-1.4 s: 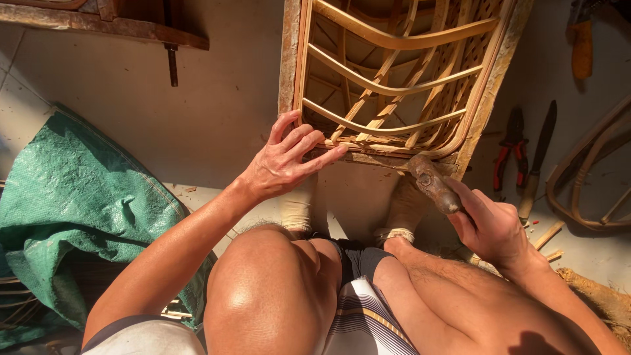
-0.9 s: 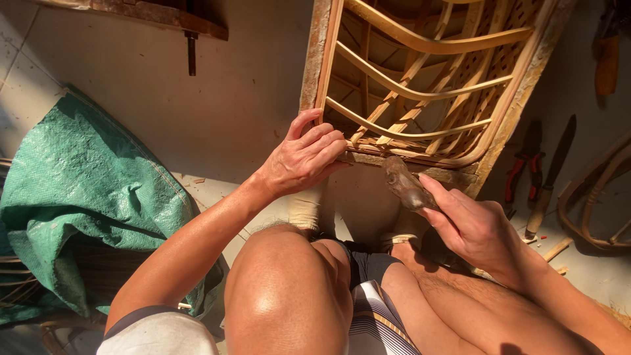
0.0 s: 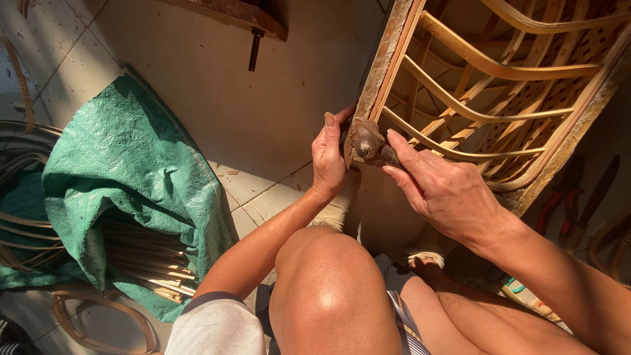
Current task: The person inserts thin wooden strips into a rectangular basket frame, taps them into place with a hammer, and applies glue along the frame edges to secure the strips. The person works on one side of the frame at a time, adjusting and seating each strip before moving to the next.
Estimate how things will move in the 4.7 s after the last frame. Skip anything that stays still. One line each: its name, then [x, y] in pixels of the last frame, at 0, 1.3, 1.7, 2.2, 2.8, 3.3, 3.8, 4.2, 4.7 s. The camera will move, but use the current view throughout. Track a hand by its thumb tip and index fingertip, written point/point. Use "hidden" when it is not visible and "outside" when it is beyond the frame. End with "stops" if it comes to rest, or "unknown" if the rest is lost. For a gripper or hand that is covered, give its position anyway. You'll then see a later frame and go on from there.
hammer with wooden handle: [385, 154] [565, 236] [627, 163] outside outside [625, 18] outside [601, 249] [495, 241]
left hand: [328, 117]/[355, 105] [394, 174]/[402, 146] [392, 171]/[400, 142] [393, 168]/[400, 140] [397, 166]/[397, 135] [368, 124]/[352, 90] [363, 122]/[352, 92] [381, 170]/[413, 158] [388, 166]/[430, 162]
right hand: [390, 170]/[392, 125] [548, 240]/[570, 215] [604, 169]/[627, 143] outside outside outside outside [582, 256]/[594, 250] [484, 247]/[493, 238]

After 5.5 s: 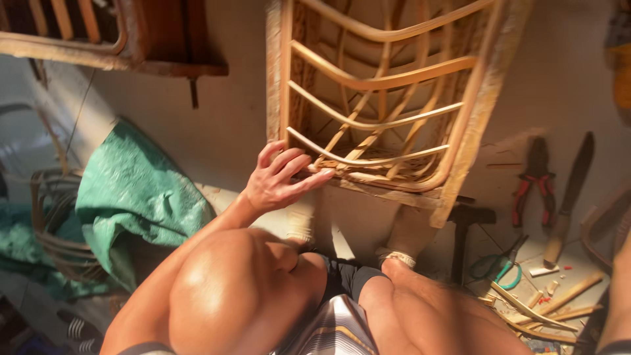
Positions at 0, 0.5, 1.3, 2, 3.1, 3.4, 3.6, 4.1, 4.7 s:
white glue bottle with red nozzle: outside [562, 210] [373, 201] [343, 191] [374, 204] [389, 208] [412, 215] [438, 218] [465, 217]
woven basket in rectangular wooden frame: [380, 89] [380, 89] [368, 91] [363, 81] [365, 88] [368, 86] [367, 91] [367, 92] [364, 96]
left hand: [316, 176]/[331, 172] [302, 156]/[267, 111] [280, 148]/[275, 110] [269, 146]/[281, 109] [273, 143]/[280, 108] [277, 144]/[280, 108] [281, 149]/[281, 108] [289, 145]/[281, 108] [287, 145]/[282, 106]

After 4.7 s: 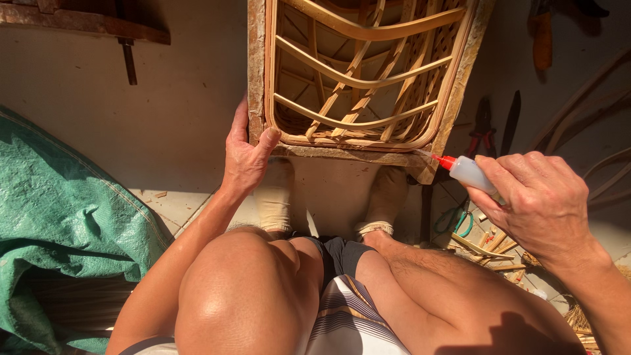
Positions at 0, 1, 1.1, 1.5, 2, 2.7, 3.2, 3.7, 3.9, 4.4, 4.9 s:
white glue bottle with red nozzle: [471, 175] [447, 156] [447, 160] [462, 150] [465, 110] [487, 50] [492, 52] outside outside outside outside
woven basket in rectangular wooden frame: [360, 69] [366, 54] [367, 54] [365, 50] [370, 40] [374, 24] [375, 24] [375, 16] [374, 14] [376, 12] [378, 5]
right hand: [469, 186]/[482, 160] [451, 155]/[438, 162] [451, 159]/[436, 166] [465, 151]/[449, 156] [471, 108]/[453, 116] [492, 44]/[471, 64] [497, 45]/[473, 60] outside/[488, 4] outside outside outside

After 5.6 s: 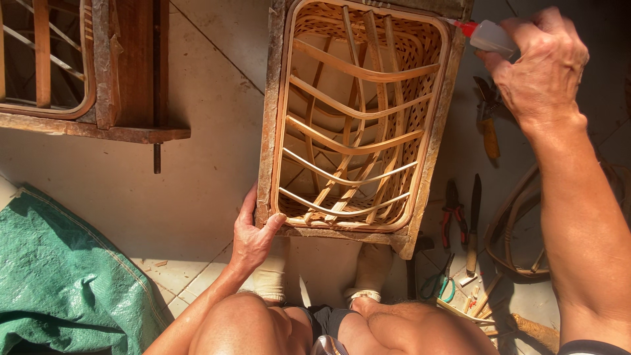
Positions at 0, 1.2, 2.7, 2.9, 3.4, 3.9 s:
white glue bottle with red nozzle: [491, 37] [440, 19] [387, 7] outside outside outside
right hand: [491, 59]/[507, 35] [453, 43]/[459, 14] [408, 29]/[408, 6] [410, 22]/outside [387, 12]/outside outside

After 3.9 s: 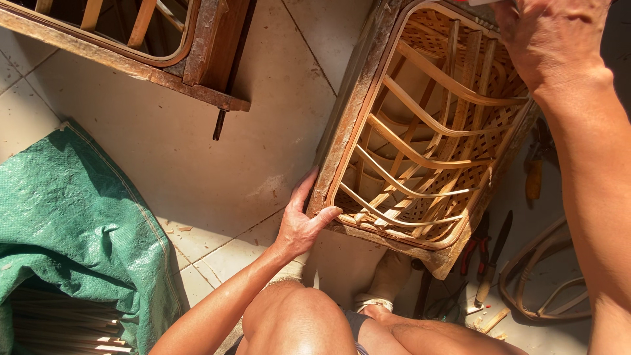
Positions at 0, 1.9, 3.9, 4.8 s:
white glue bottle with red nozzle: [479, 3] hidden [409, 29] hidden
woven basket in rectangular wooden frame: [428, 130] [439, 123] [429, 122] [436, 121]
left hand: [339, 210]/[315, 169] [297, 156]/[297, 150] [301, 152]/[301, 148] [304, 152]/[305, 147]
right hand: [513, 1]/[523, 4] [506, 4]/[502, 15] [428, 9]/[423, 5] unknown

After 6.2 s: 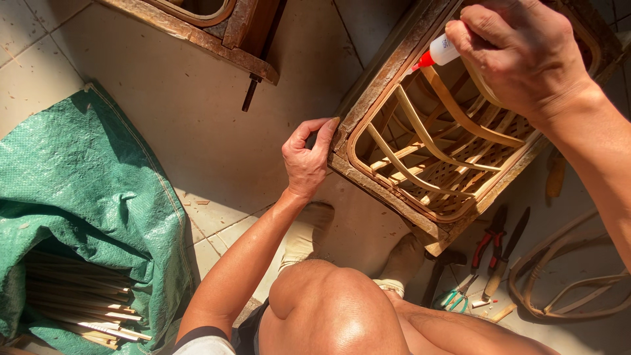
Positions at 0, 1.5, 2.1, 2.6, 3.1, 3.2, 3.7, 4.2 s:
white glue bottle with red nozzle: [444, 49] [400, 92] [421, 73] [454, 142] [398, 204] [397, 202] [431, 224] [451, 244]
woven basket in rectangular wooden frame: [463, 110] [457, 109] [462, 110] [462, 116] [459, 115] [460, 115] [466, 119] [465, 125]
right hand: [475, 28]/[465, 30] [421, 76]/[407, 66] [437, 56]/[445, 63] [447, 160]/[459, 127] [395, 217]/[406, 198] [394, 215]/[405, 195] [425, 239]/[435, 214] [438, 253]/[452, 232]

